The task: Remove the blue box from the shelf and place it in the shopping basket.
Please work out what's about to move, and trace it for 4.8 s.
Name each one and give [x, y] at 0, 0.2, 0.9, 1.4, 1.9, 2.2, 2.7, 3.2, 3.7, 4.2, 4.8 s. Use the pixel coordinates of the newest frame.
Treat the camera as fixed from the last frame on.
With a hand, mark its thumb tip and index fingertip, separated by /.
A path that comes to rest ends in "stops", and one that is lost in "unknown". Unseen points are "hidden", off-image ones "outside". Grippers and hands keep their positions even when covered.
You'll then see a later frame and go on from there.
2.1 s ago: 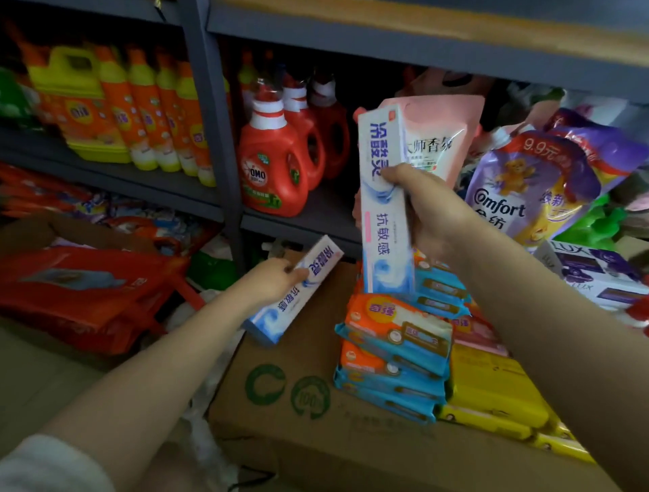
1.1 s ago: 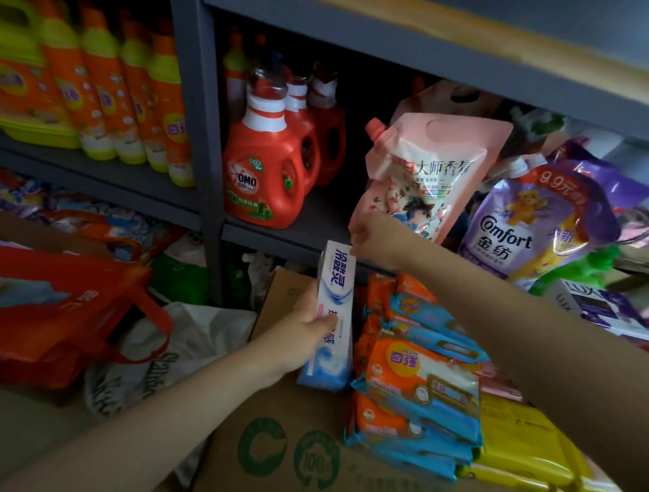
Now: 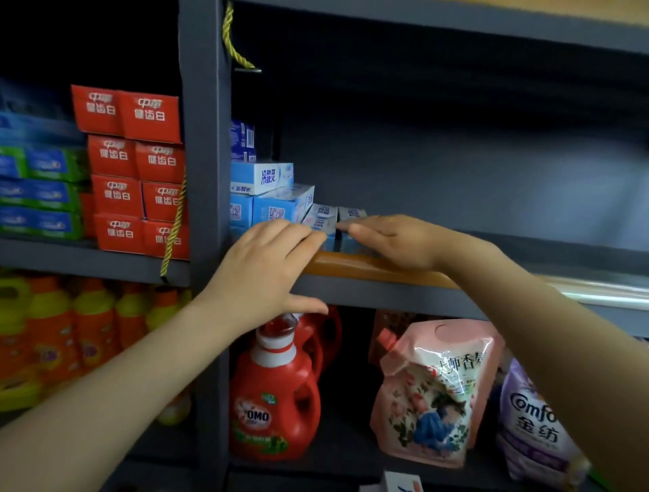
blue and white toothpaste box: [352, 225] [397, 238] [462, 195] [567, 280] [577, 481] outside outside outside outside outside outside
blue and white toothpaste box: [319, 223] [319, 223] [346, 244] [503, 162] [470, 490] outside outside outside outside outside outside
left hand: [329, 305]/[315, 237] [346, 261]/[322, 236] [371, 245]/[343, 219] [467, 220]/[451, 141] [488, 456]/[498, 464] outside outside outside outside outside outside
right hand: [348, 227]/[335, 225] [385, 228]/[393, 239] [473, 194]/[472, 208] [556, 310]/[573, 286] [588, 446]/[544, 478] outside outside outside outside outside outside

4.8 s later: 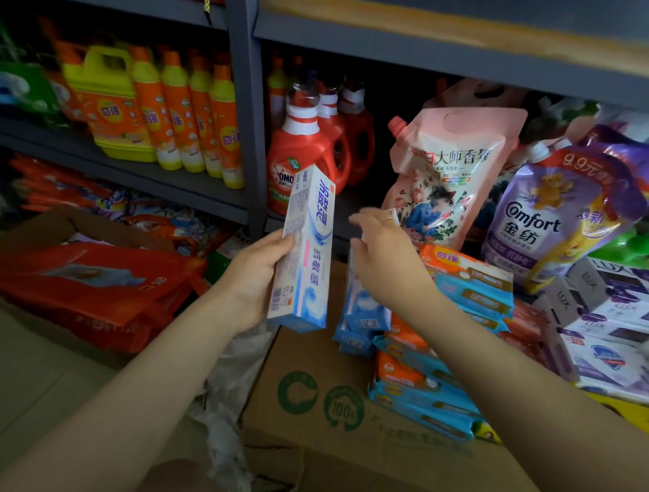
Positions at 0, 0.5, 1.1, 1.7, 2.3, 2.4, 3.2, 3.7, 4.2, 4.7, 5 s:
blue and white toothpaste box: [365, 289] [375, 275] stops
blue and white toothpaste box: [303, 249] [353, 187] [252, 13] hidden outside outside outside outside outside outside hidden
left hand: [296, 239]/[314, 230] [323, 179]/[346, 181] outside unknown
right hand: [359, 240]/[353, 219] [346, 191]/[354, 188] [263, 33]/[282, 23] unknown

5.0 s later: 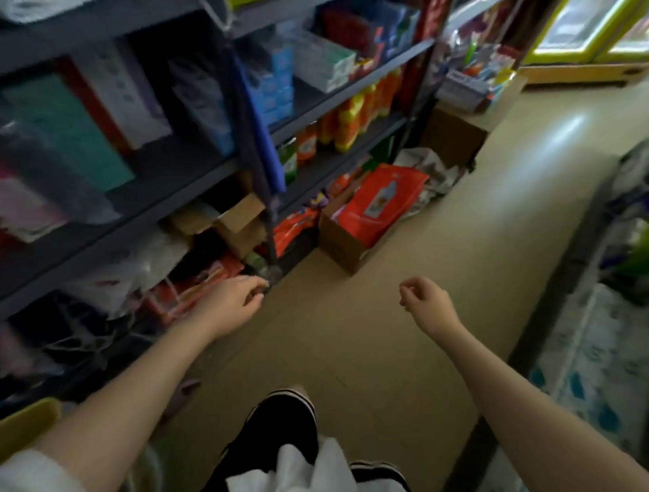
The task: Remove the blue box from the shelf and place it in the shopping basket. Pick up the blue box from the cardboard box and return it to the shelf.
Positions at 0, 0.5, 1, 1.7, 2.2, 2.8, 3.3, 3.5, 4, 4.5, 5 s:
white and blue toothpaste box with an open end: outside outside outside outside outside outside outside outside outside outside [495, 12]
blue and white toothpaste box: outside outside outside outside outside outside outside outside outside outside [505, 11]
left hand: [264, 291]/[270, 279] [432, 156]/[434, 156] [542, 69]/[541, 70] outside outside [458, 2]/[451, 9] [468, 8]/[466, 12] [476, 19]/[471, 16] [467, 4]/[451, 15] [492, 24]/[482, 11] [492, 32]/[480, 24]
right hand: [402, 289]/[399, 290] [533, 174]/[528, 177] [599, 114]/[596, 120] [542, 17]/[540, 21] outside outside [451, 3]/outside [443, 6]/outside outside/[430, 1] outside/[474, 6] [504, 36]/[494, 25]

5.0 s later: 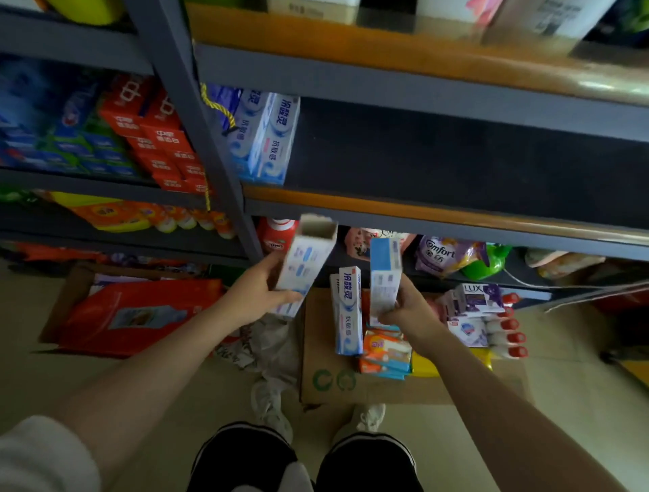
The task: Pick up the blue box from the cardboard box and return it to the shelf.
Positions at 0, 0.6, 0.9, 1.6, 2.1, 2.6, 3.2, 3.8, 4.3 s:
white and blue toothpaste box with an open end: [302, 266] [313, 302] [320, 310] [233, 385] outside outside outside outside outside
blue and white toothpaste box: [385, 282] [403, 321] [402, 309] [391, 326] stops
left hand: [302, 293]/[301, 255] [315, 318]/[314, 293] [325, 323]/[320, 304] [244, 404]/[227, 359] outside outside outside outside outside
right hand: [377, 320]/[372, 282] [390, 342]/[410, 339] [389, 325]/[410, 320] [233, 376]/[229, 356] outside outside outside outside outside

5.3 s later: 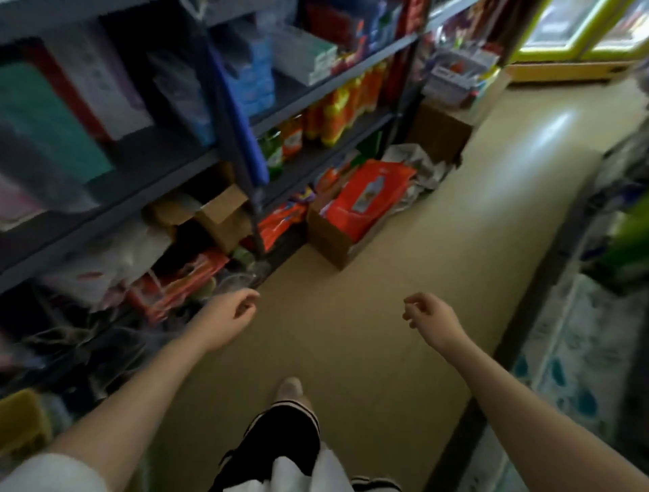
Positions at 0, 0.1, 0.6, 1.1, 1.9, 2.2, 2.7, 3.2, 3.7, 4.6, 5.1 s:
blue and white toothpaste box: outside outside outside outside outside outside outside outside outside [473, 4] [468, 9]
left hand: [254, 309]/[260, 296] [285, 277]/[290, 268] [447, 123]/[449, 122] [499, 62]/[498, 63] outside outside [446, 14]/[441, 13] [451, 1]/[449, 1] outside [455, 4]/[454, 4] [464, 15]/[448, 9]
right hand: [409, 306]/[404, 305] [435, 267]/[428, 266] [519, 163]/[517, 170] [569, 57]/[567, 60] outside/[474, 1] outside outside [453, 1]/outside [479, 8]/[469, 2] [438, 5]/[427, 2] outside

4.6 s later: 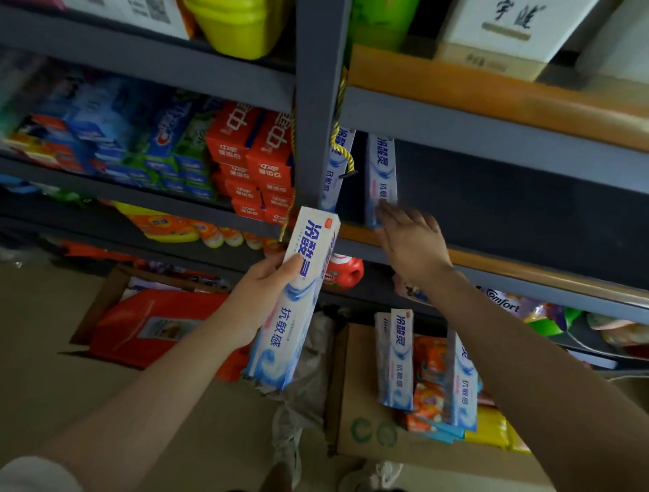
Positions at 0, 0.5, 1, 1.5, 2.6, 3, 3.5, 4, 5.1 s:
blue and white toothpaste box: [293, 299] [304, 295] [377, 320] [425, 369] [405, 364] [414, 367] [416, 374] stops
blue and white toothpaste box: [381, 183] [395, 181] [481, 320] [528, 356] [495, 370] [477, 365] [539, 382] stops
blue and white toothpaste box: [337, 170] [337, 170] [337, 170] [337, 170] [337, 170] [337, 170] [337, 170] [337, 170] [444, 305]
left hand: [302, 255]/[318, 254] [328, 293]/[315, 249] [379, 326]/[373, 292] [428, 323]/[437, 336] [419, 353]/[402, 349] [416, 345]/[410, 349] [358, 299]/[364, 294] [304, 264]/[323, 217] [345, 298]/[353, 250]
right hand: [377, 227]/[378, 202] [384, 188]/[411, 174] [441, 348]/[463, 321] [490, 369]/[517, 360] [478, 360]/[474, 356] [472, 356]/[466, 357] [433, 254]/[412, 242] [355, 226]/[343, 199] [429, 355]/[418, 313]

